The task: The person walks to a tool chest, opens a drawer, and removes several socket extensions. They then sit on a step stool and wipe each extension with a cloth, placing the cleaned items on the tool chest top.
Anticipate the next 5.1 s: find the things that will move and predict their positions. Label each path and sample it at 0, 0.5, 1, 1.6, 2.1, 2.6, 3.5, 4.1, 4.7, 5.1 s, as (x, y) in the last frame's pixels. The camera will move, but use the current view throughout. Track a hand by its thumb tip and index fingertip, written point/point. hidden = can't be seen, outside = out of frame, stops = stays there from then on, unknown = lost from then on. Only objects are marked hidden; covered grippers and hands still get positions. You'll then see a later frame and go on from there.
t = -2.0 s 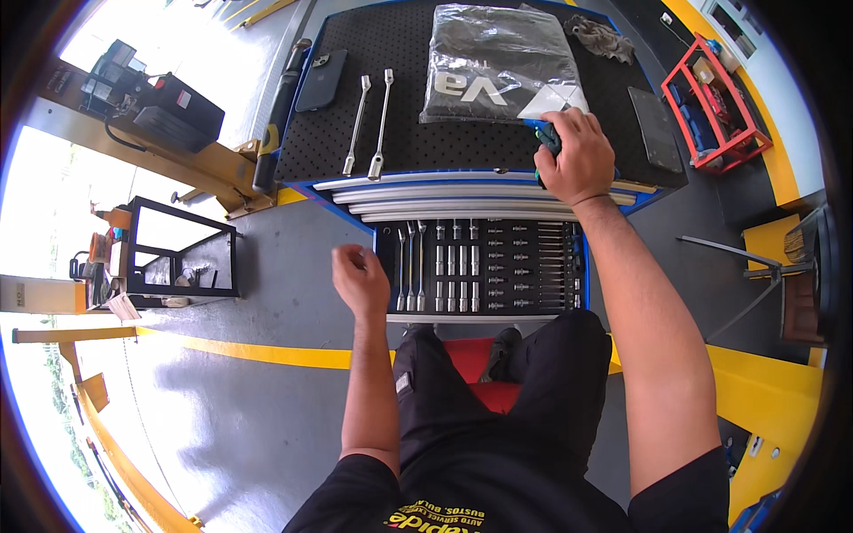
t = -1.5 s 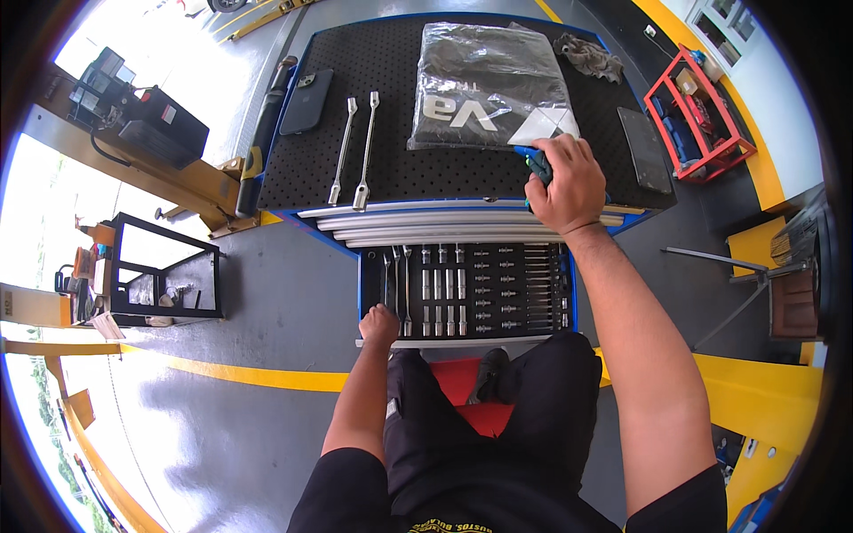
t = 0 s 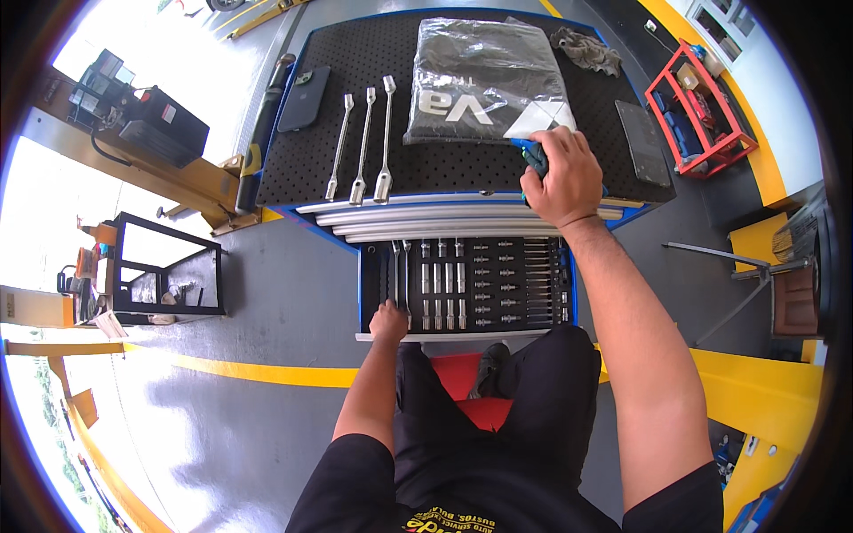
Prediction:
medium chrome double-ended socket wrench: (397, 284) (411, 328) (398, 125) (402, 134) stops
large chrome double-ended socket wrench: (407, 284) (407, 284) (407, 284) (407, 284) (405, 288) (406, 299) (432, 368) (436, 122) (426, 129) (426, 129)
green and blue cloth: (533, 159) (531, 159) (526, 157) (528, 159) (533, 159) (535, 160) (535, 188) (572, 183) (571, 174) (576, 176)
left hand: (402, 312)/(391, 308) (397, 358)/(390, 366) (409, 166)/(396, 173) (403, 298)/(394, 298) (412, 320)/(402, 321) (414, 331)/(402, 329) (403, 406)/(404, 414) (454, 153)/(444, 161) (412, 303)/(401, 291) (422, 342)/(406, 312)
right hand: (533, 165)/(536, 141) (533, 166)/(535, 143) (529, 166)/(532, 142) (530, 160)/(532, 138) (535, 162)/(534, 139) (535, 162)/(536, 139) (517, 144)/(523, 129) (562, 152)/(567, 135) (566, 149)/(569, 134) (570, 146)/(573, 130)

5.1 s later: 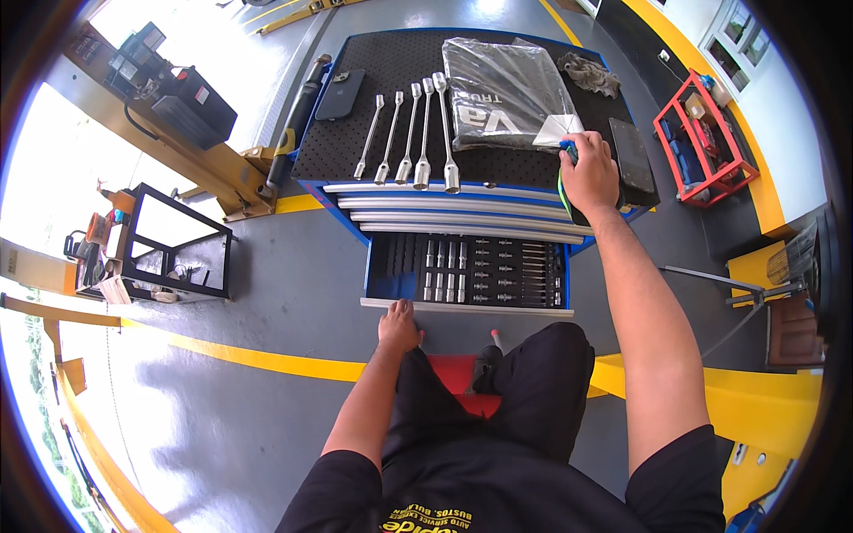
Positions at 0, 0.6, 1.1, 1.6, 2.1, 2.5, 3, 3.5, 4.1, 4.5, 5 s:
short combination spanner: (378, 247) (378, 247) (379, 246) (379, 244) (379, 242) (388, 260) (402, 290) (396, 93) (391, 66) stops
left hand: (420, 333)/(407, 303) (381, 278)/(382, 274) (371, 250)/(371, 255) (391, 250)/(391, 254) (377, 253)/(374, 253) (378, 249)/(378, 252) (391, 305)/(392, 306) (376, 131)/(372, 132) (379, 83)/(362, 76) (440, 313)/(437, 308) (444, 312)/(439, 316)
right hand: (564, 154)/(567, 140) (567, 156)/(568, 142) (570, 157)/(568, 140) (584, 158)/(579, 141) (573, 157)/(571, 139) (574, 160)/(571, 142) (570, 162)/(570, 145) (560, 159)/(561, 143) stops

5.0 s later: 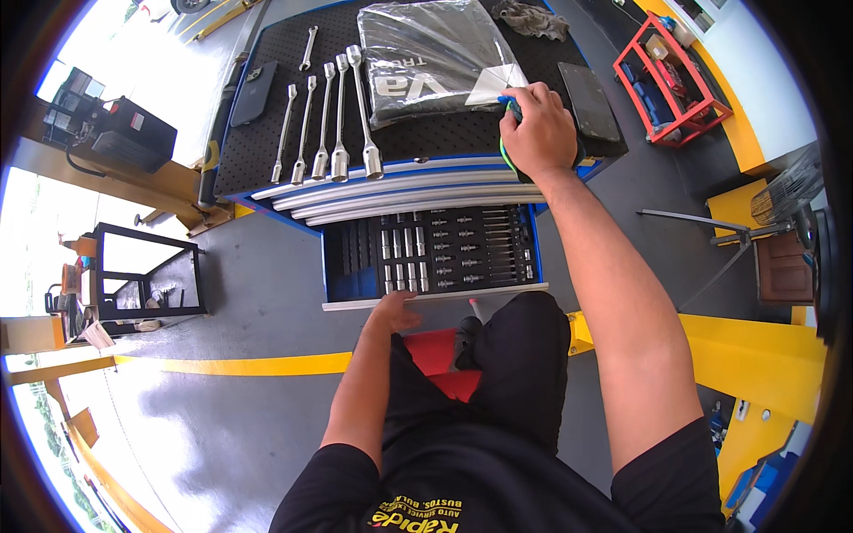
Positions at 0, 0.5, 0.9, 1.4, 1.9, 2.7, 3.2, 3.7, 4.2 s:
small chrome double-ended socket wrench: (284, 132) (284, 132) (280, 130) (243, 160) (442, 352) (411, 336) (406, 352) (482, 347) (482, 370)
green and blue cloth: (510, 133) (510, 138) (538, 211) (597, 327) (439, 359) (470, 348) (489, 372) (469, 352) (533, 344)
blue tool drawer with sockets: (431, 256) (429, 230) (411, 293) stops
left hand: (413, 292)/(410, 296) (411, 313)/(408, 303) (290, 186)/(282, 181) (246, 168)/(243, 174) (435, 367)/(430, 360) (451, 379)/(446, 329) (404, 378)/(432, 364) (470, 387)/(469, 365) (470, 399)/(469, 386)
right hand: (512, 114)/(508, 97) (511, 115)/(508, 95) (553, 188)/(572, 168) (630, 295)/(607, 295) (456, 313)/(428, 310) (553, 279)/(517, 259) (528, 343)/(469, 338) (520, 320)/(469, 306) (514, 313)/(496, 289)

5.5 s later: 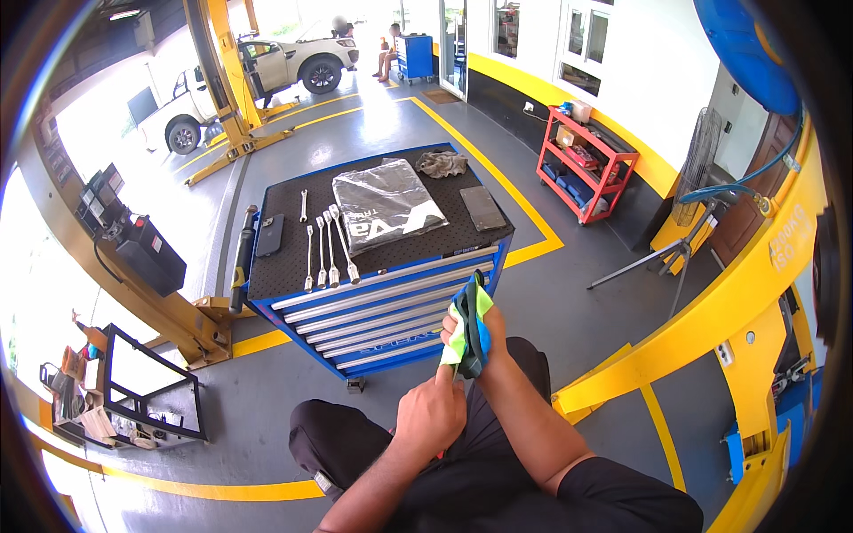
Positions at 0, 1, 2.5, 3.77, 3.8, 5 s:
small chrome double-ended socket wrench: (462, 354) (423, 389) (384, 403) (379, 378) (379, 377) (431, 373)
green and blue cloth: (467, 329) (384, 372) (351, 364) (390, 376) (390, 375) (446, 428)
left hand: (456, 385)/(447, 384) (391, 368)/(411, 353) (332, 364)/(333, 344) (362, 376)/(377, 361) (366, 376)/(382, 361) (431, 398)/(446, 406)
right hand: (475, 288)/(466, 307) (388, 343)/(405, 312) (407, 426)/(419, 433) (401, 411)/(408, 410) (401, 413)/(409, 411) (426, 331)/(421, 337)

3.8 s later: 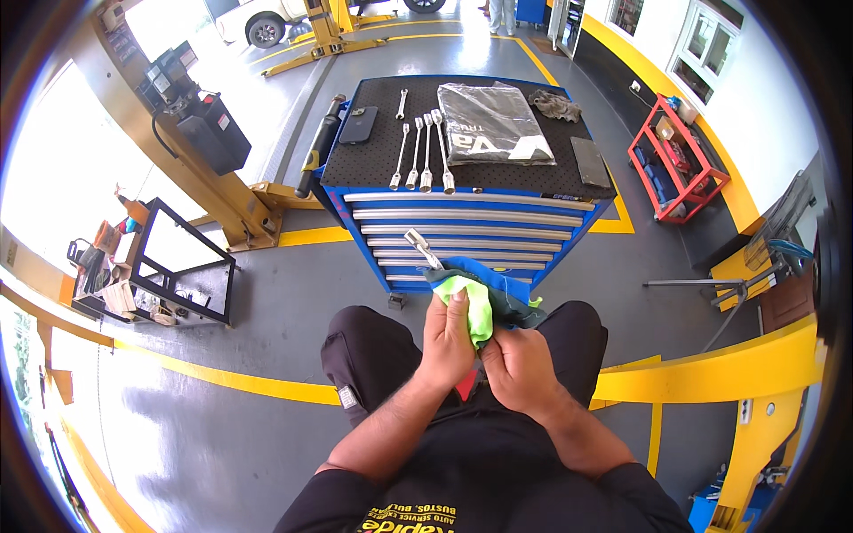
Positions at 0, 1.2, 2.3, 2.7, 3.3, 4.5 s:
small chrome double-ended socket wrench: (465, 294) (519, 308) (549, 323) (534, 308) (513, 320) (516, 329)
green and blue cloth: (478, 296) (511, 371) (518, 387) (504, 341) (500, 355) (488, 381)
left hand: (453, 290)/(474, 278) (508, 335)/(517, 348) (526, 352)/(517, 365) (507, 344)/(493, 337) (507, 324)/(503, 339) (491, 358)/(479, 367)
right hand: (476, 341)/(482, 342) (533, 260)/(523, 265) (568, 277)/(569, 280) (569, 266)/(564, 271) (522, 284)/(528, 285) (531, 296)/(533, 297)

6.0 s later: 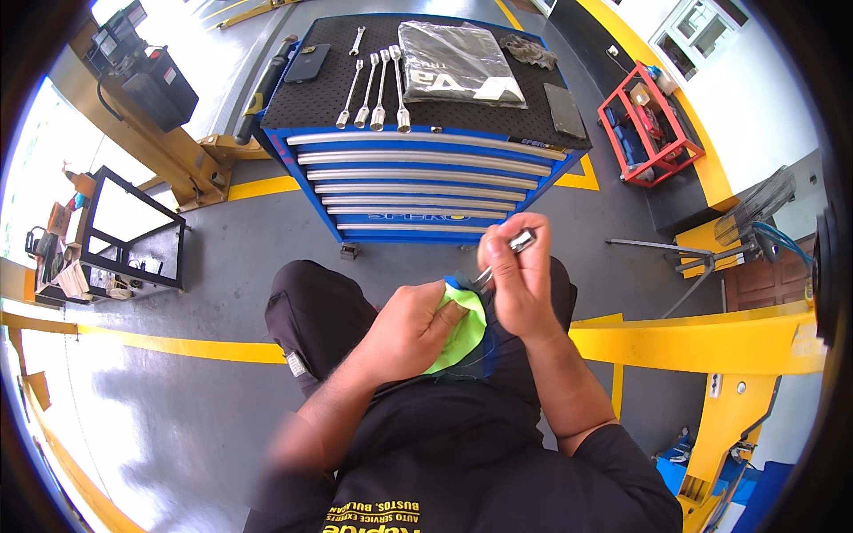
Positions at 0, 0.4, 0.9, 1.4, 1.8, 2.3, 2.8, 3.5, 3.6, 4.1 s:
small chrome double-ended socket wrench: (481, 280) (487, 268) (489, 270) (480, 281) (447, 295) (463, 286) (505, 290) (459, 298) (455, 297) (442, 296)
green and blue cloth: (461, 329) (440, 337) (443, 325) (445, 340) (419, 333) (433, 339) (465, 362) (458, 334) (455, 331) (444, 336)
left hand: (462, 307)/(443, 318) (411, 295)/(437, 299) (421, 311)/(436, 294) (442, 326)/(433, 320) (412, 332)/(403, 328) (423, 325)/(417, 326) (459, 311)/(476, 324) (457, 302)/(452, 312) (457, 294)/(458, 305) (442, 301)/(448, 310)
right hand: (492, 245)/(504, 231) (535, 211)/(537, 205) (530, 209)/(530, 201) (504, 237)/(510, 218) (514, 232)/(496, 259) (544, 205)/(523, 241) (593, 191)/(575, 233) (495, 246)/(474, 259) (476, 260)/(464, 269) (456, 276)/(457, 279)

